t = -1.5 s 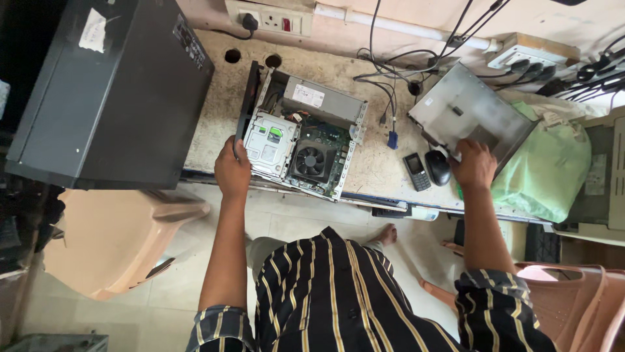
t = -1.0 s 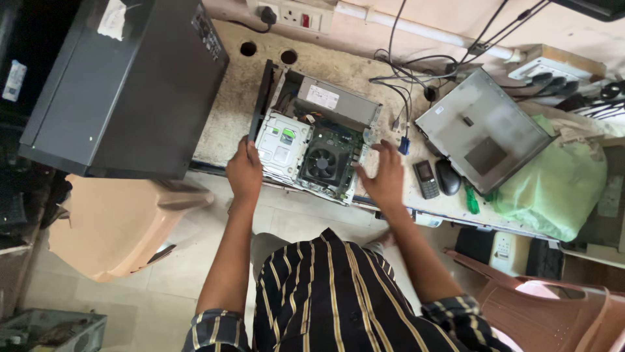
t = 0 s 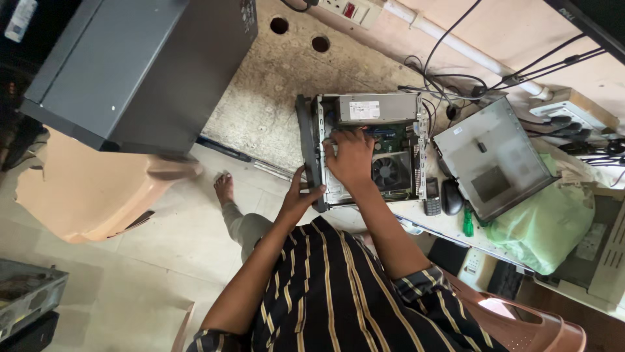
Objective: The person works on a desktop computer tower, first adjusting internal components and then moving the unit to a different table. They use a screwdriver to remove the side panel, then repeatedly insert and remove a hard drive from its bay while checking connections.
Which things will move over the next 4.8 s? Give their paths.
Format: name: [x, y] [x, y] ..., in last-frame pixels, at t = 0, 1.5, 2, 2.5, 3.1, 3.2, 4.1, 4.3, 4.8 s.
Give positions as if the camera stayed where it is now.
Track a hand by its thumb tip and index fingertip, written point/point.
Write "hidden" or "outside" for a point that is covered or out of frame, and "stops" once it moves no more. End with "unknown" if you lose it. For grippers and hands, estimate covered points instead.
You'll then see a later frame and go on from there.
black front bezel: [310, 152] [317, 157] [316, 162] [313, 163] [316, 166] stops
left hand: [323, 189]/[304, 166] [335, 188]/[308, 159] [337, 199]/[305, 161] [334, 200]/[306, 164] [336, 201]/[307, 166] [337, 203]/[308, 167] [343, 208]/[312, 170] [345, 210]/[315, 171] [338, 211]/[312, 176]
right hand: [326, 143]/[331, 138] [327, 145]/[332, 150] [329, 147]/[331, 148] [347, 223]/[345, 216] [342, 224]/[342, 218] [342, 225]/[342, 218] [337, 229]/[350, 225] [339, 229]/[352, 226] [358, 233]/[363, 222]

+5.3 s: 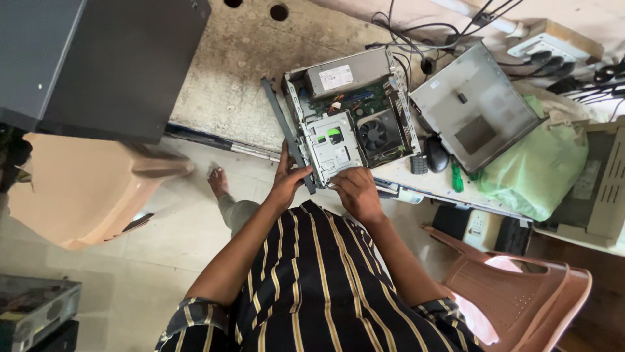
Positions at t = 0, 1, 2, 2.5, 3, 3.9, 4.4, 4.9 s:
open desktop computer chassis: [352, 117] [348, 117] [340, 103] [338, 108] [337, 109] [334, 113] [332, 110] [338, 110]
black front bezel: [288, 134] [285, 137] [269, 113] [278, 117] [271, 122] [269, 123] [268, 123] [273, 122]
left hand: [309, 170]/[287, 140] [303, 173]/[293, 145] [278, 141]/[275, 125] [285, 149]/[274, 132] [279, 155]/[275, 142] stops
right hand: [333, 187]/[333, 180] [364, 177]/[374, 166] [347, 164]/[358, 160] [346, 172]/[354, 167] [343, 172]/[351, 165] [302, 186]/[291, 170] [293, 164]/[284, 132] [283, 105]/[293, 104]

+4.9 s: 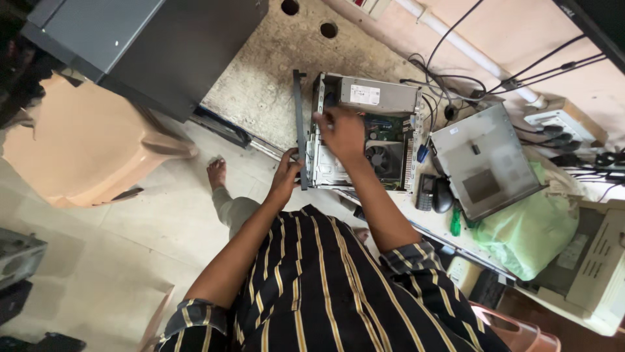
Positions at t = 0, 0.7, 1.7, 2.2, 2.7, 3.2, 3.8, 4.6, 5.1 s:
open desktop computer chassis: [366, 133] [373, 137] [374, 140] [378, 146] [384, 146] [381, 143] [379, 139] [371, 138] [377, 135]
black front bezel: [300, 129] [310, 130] [318, 136] [321, 143] [328, 137] [325, 135] [323, 138] [312, 127] [307, 125]
left hand: [299, 162]/[296, 150] [310, 150]/[301, 133] [321, 152]/[312, 132] [318, 113]/[322, 102] [335, 86]/[337, 94] [318, 133]/[325, 126] [329, 177]/[319, 155] [316, 158]/[321, 152] [306, 152]/[321, 161]
right hand: [316, 116]/[325, 117] [330, 112]/[335, 115] [328, 114]/[332, 118] [314, 120]/[335, 129] [320, 126]/[341, 123] [318, 124]/[338, 121] [319, 122]/[336, 121] [360, 201]/[392, 172] [357, 192]/[377, 190]

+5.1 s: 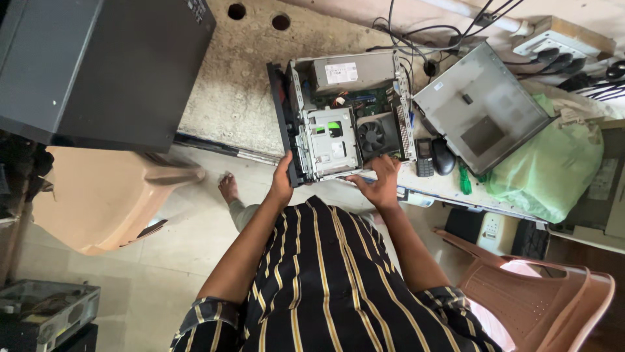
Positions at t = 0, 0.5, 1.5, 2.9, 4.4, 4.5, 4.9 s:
black front bezel: [282, 125] [281, 123] [292, 118] [284, 132] stops
left hand: [288, 152]/[306, 157] [284, 148]/[304, 152] [302, 146]/[295, 142] [292, 159]/[292, 162] stops
right hand: [346, 179]/[366, 173] [347, 178]/[368, 174] [342, 178]/[362, 175] [308, 132]/[314, 112] [310, 185]/[305, 125] [326, 199]/[304, 130] [307, 167]/[301, 121]

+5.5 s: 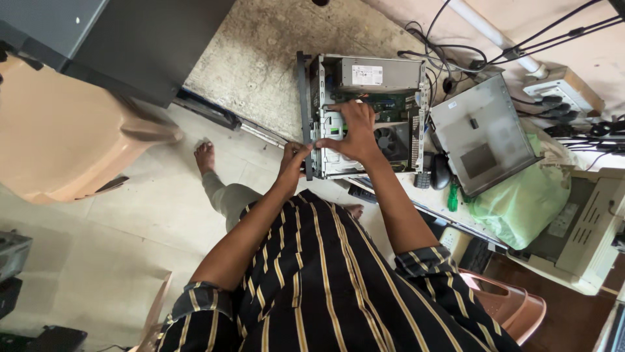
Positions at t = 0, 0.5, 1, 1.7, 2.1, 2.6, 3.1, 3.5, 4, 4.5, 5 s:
left hand: [307, 148]/[303, 149] [321, 159]/[301, 148] [332, 180]/[306, 148] [330, 177]/[304, 145] [330, 177]/[303, 145] [329, 175]/[303, 144] [330, 176]/[305, 145] [335, 178]/[303, 142] [335, 180]/[332, 171] [334, 178]/[332, 170] [330, 176]/[320, 148]
right hand: [316, 147]/[331, 108] [322, 136]/[328, 110] [321, 119]/[326, 111] [323, 119]/[333, 106] [332, 133]/[336, 109] [332, 128]/[340, 106] [333, 128]/[342, 106] [334, 128]/[345, 107] [335, 129]/[343, 106] [335, 150]/[345, 106] [336, 139]/[345, 107]

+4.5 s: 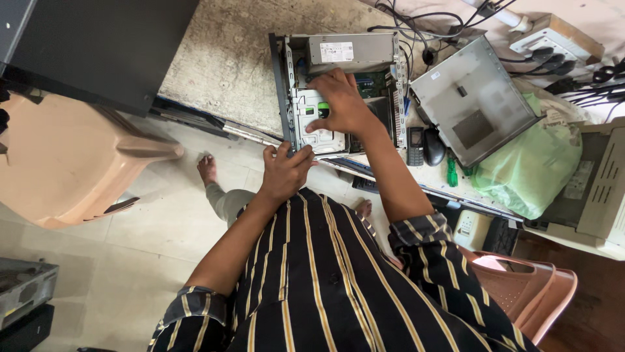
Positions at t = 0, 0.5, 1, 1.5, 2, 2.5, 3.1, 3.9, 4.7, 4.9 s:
left hand: [314, 163]/[311, 155] [309, 162]/[294, 134] [295, 146]/[282, 126] [294, 144]/[279, 125] [292, 144]/[278, 127] [293, 144]/[279, 127] [292, 145]/[279, 127] [289, 145]/[281, 127] [300, 146]/[282, 125] [301, 150]/[278, 127]
right hand: [309, 134]/[312, 88] [309, 123]/[313, 88] [280, 108]/[310, 88] [287, 107]/[317, 84] [285, 117]/[316, 84] [282, 118]/[313, 94] [292, 80]/[315, 96] [296, 80]/[314, 99] [368, 76]/[368, 72] [349, 110]/[356, 98]

